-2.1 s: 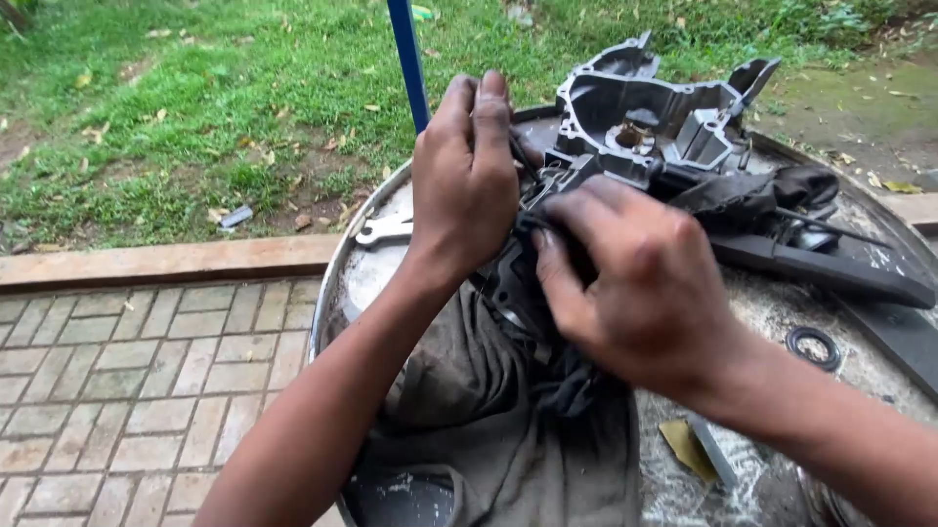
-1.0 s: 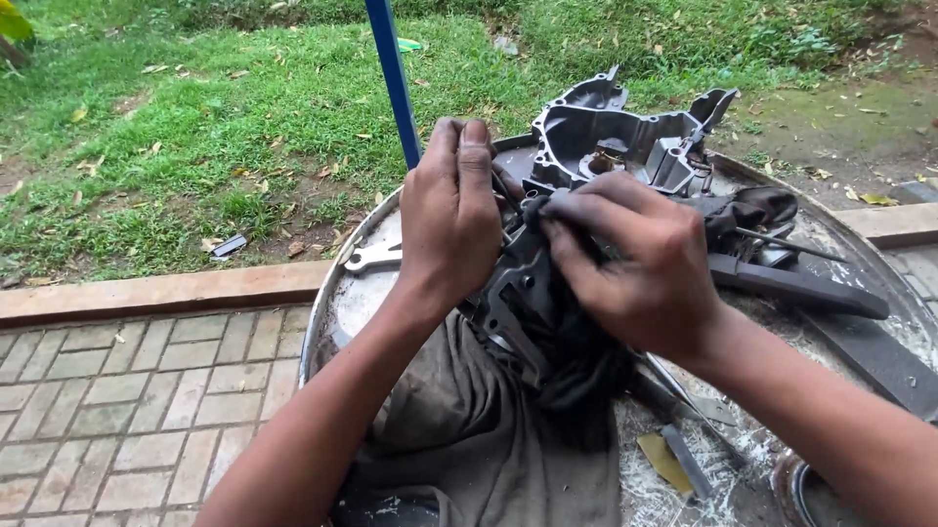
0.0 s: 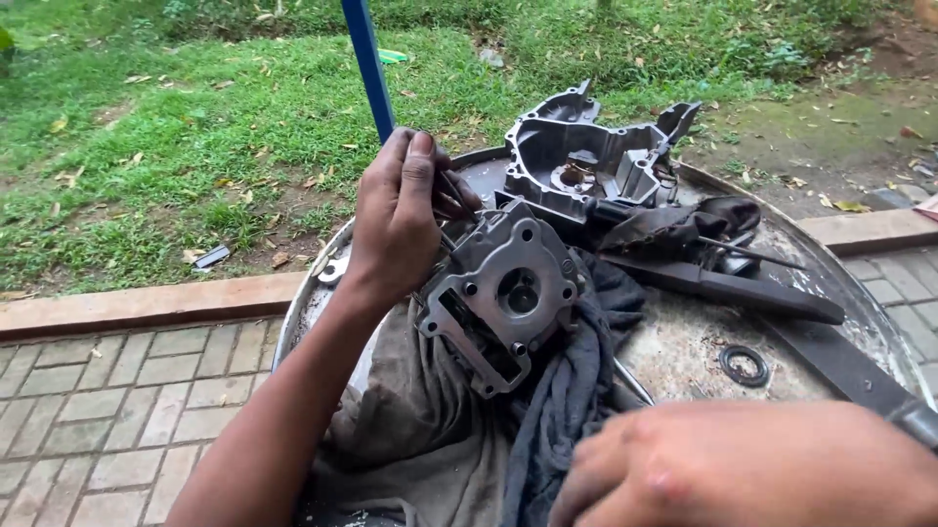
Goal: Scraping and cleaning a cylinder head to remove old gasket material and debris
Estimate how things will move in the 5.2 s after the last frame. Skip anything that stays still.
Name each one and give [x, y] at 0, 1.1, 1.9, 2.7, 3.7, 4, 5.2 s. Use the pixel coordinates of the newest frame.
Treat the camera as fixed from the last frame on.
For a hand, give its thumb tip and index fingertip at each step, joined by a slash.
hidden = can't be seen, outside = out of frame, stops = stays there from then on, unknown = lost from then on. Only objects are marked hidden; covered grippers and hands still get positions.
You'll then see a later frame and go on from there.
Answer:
metal cylinder head: [503, 293] [491, 294] [462, 284] [480, 287] [468, 274] [475, 275] [497, 279]
dark blue rag: [575, 384] [564, 363] [490, 324] [525, 337] [489, 322] [493, 331] [524, 363]
right hand: outside [568, 449]/[561, 436] [475, 318]/[450, 284] [524, 271]/[524, 250] [469, 319]/[463, 293] [482, 290]/[489, 297] [502, 344]/[511, 329]

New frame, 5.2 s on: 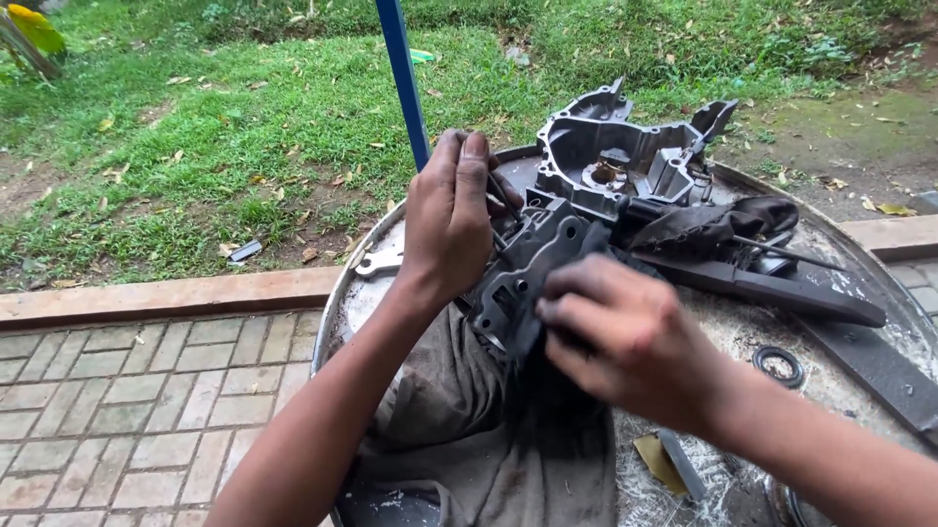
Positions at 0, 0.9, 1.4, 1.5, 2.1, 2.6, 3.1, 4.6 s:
metal cylinder head: [533, 271] [522, 278] [529, 272] [521, 272] [512, 275] [529, 274] [534, 265] [524, 279]
dark blue rag: [560, 351] [578, 326] [574, 319] [563, 328] [556, 323] [567, 368] [561, 354] [595, 364]
left hand: [478, 140]/[494, 169] [472, 143]/[491, 171] [482, 142]/[499, 169] [475, 138]/[492, 168] [475, 140]/[492, 173] [466, 141]/[486, 169] [476, 142]/[494, 172] [452, 134]/[469, 159]
right hand: [539, 332]/[547, 318] [591, 242]/[581, 222] [586, 249]/[587, 220] [547, 296]/[540, 267] [535, 297]/[511, 290] [555, 322]/[545, 288] [527, 322]/[510, 292] [622, 335]/[640, 328]

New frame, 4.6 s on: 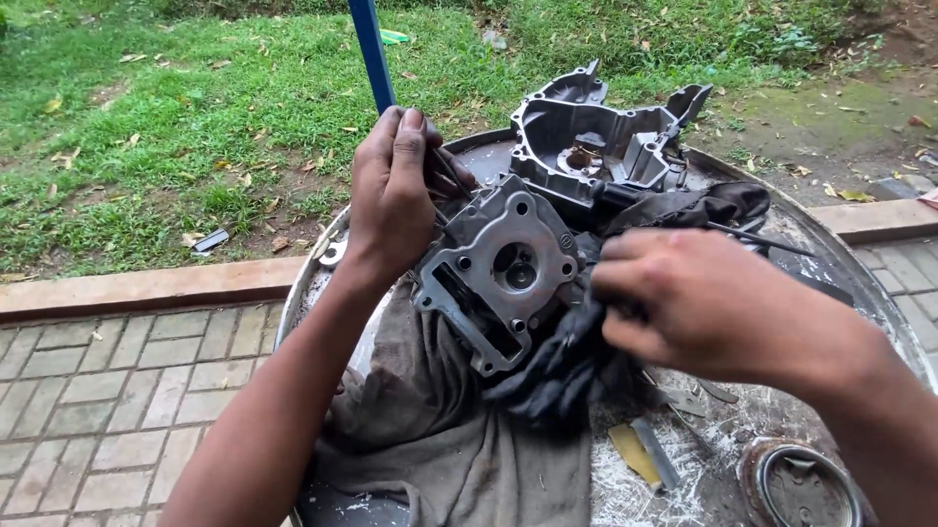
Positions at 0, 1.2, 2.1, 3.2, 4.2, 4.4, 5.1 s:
metal cylinder head: [495, 271] [491, 276] [495, 276] [495, 274] [506, 280] [508, 275] [516, 272]
dark blue rag: [569, 359] [560, 331] [566, 341] [570, 340] [580, 343] [577, 346] [564, 361]
left hand: [415, 114]/[435, 142] [430, 124]/[446, 149] [418, 123]/[438, 147] [427, 124]/[443, 149] [433, 127]/[452, 152] [430, 132]/[449, 151] [456, 129]/[471, 158]
right hand: [596, 328]/[615, 320] [565, 270]/[554, 235] [589, 316]/[616, 310] [565, 278]/[572, 231] [603, 269]/[594, 124] [596, 278]/[570, 139] [512, 311]/[536, 148]

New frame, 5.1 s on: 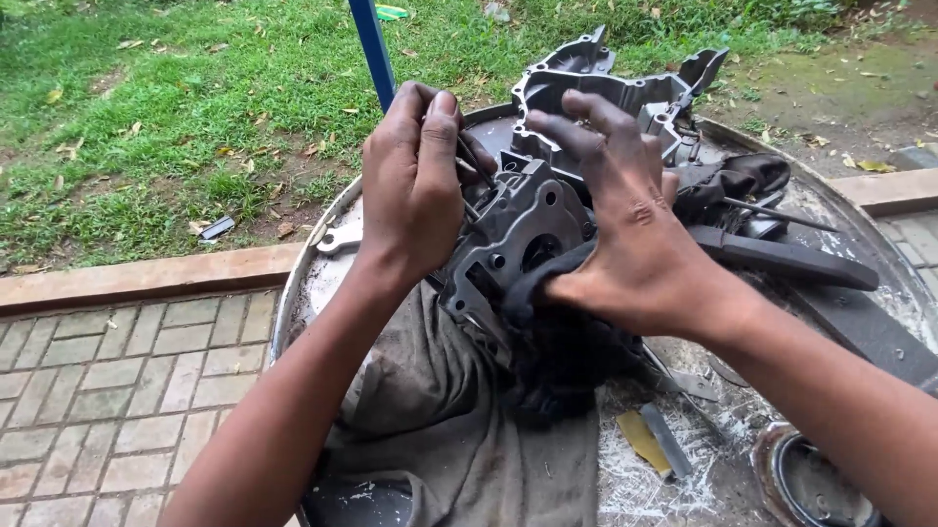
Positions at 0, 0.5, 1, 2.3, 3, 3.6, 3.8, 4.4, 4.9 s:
metal cylinder head: [516, 252] [507, 245] [494, 258] [502, 252] [509, 262] [504, 265] [498, 269] [502, 267] [507, 268]
dark blue rag: [569, 344] [576, 316] [736, 124] [568, 230] [561, 233] [540, 212] [529, 219] [693, 197] [708, 192]
small gray sandpaper piece: hidden hidden [615, 359] [615, 359] [615, 359] [615, 359] [615, 359] [615, 359] [611, 320]
left hand: [447, 98]/[465, 130] [428, 103]/[446, 125] [413, 96]/[428, 122] [398, 103]/[424, 119] [420, 102]/[451, 131] [434, 107]/[458, 129] [429, 99]/[456, 126] [416, 94]/[446, 112] [426, 98]/[457, 115]
right hand: [513, 293]/[535, 117] [573, 230]/[574, 178] outside/[883, 60] [567, 211]/[568, 193] [573, 190]/[559, 163] [548, 195]/[542, 175] [515, 245]/[510, 219] [838, 126]/[826, 92] [632, 352]/[639, 343]

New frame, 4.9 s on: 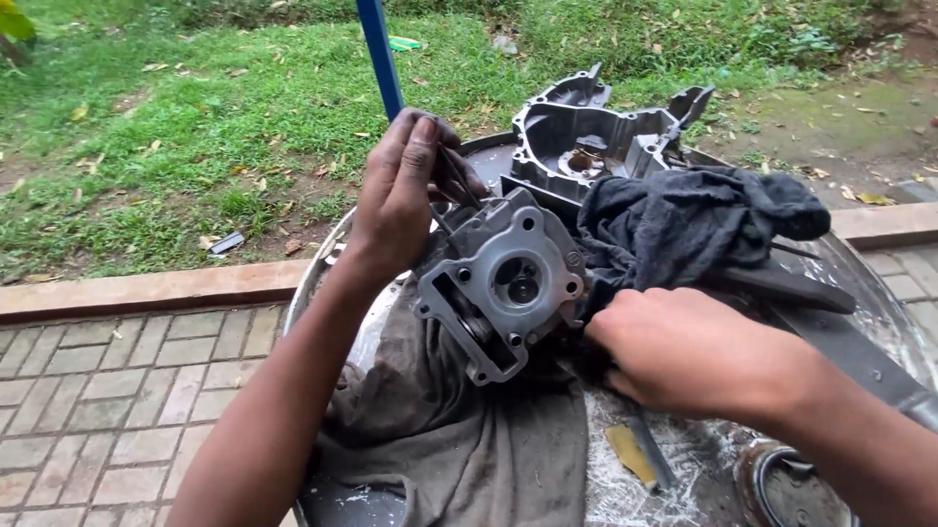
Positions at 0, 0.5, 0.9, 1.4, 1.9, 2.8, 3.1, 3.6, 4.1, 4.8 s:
metal cylinder head: [498, 283] [495, 283] [496, 282] [493, 283] [497, 283] [497, 283] [499, 280] [484, 254] stops
small gray sandpaper piece: [596, 336] [590, 292] [588, 293] [538, 332] [556, 323] [544, 330] [543, 332] [542, 275] [551, 261] [547, 258]
left hand: [429, 129]/[457, 144] [430, 130]/[456, 146] [432, 128]/[457, 145] [427, 128]/[454, 145] [423, 129]/[450, 145] [424, 130]/[449, 147] [420, 129]/[443, 144] [384, 134]/[413, 143] [380, 135]/[411, 146] [376, 137]/[408, 148]
right hand: [616, 368]/[623, 359] [596, 306]/[576, 283] [588, 310]/[579, 293] [543, 339]/[541, 330] [561, 334]/[552, 324] [547, 350]/[539, 333] [546, 347]/[527, 325] [555, 285]/[552, 269] [558, 260]/[548, 242] [554, 265]/[542, 248]

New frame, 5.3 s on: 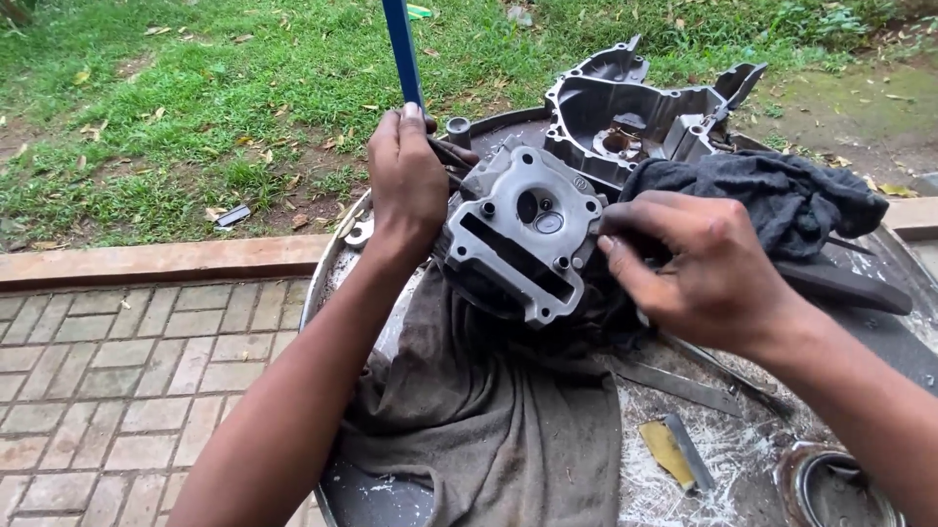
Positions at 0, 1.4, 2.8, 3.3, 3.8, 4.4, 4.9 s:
metal cylinder head: [520, 234] [518, 231] [538, 232] [549, 230] [558, 240] [553, 238] [568, 242]
small gray sandpaper piece: [594, 239] [592, 240] [555, 311] hidden hidden hidden hidden
left hand: [407, 111]/[436, 122] [406, 107]/[439, 122] [447, 94]/[459, 130] [487, 107]/[453, 137] [509, 113]/[481, 140] [509, 122]/[479, 147] [527, 131]/[489, 153]
right hand: [604, 248]/[597, 225] [603, 248]/[590, 230] [580, 331]/[567, 303] [543, 325]/[531, 296] [525, 314]/[538, 312] [552, 347]/[539, 323] [548, 354]/[557, 358]

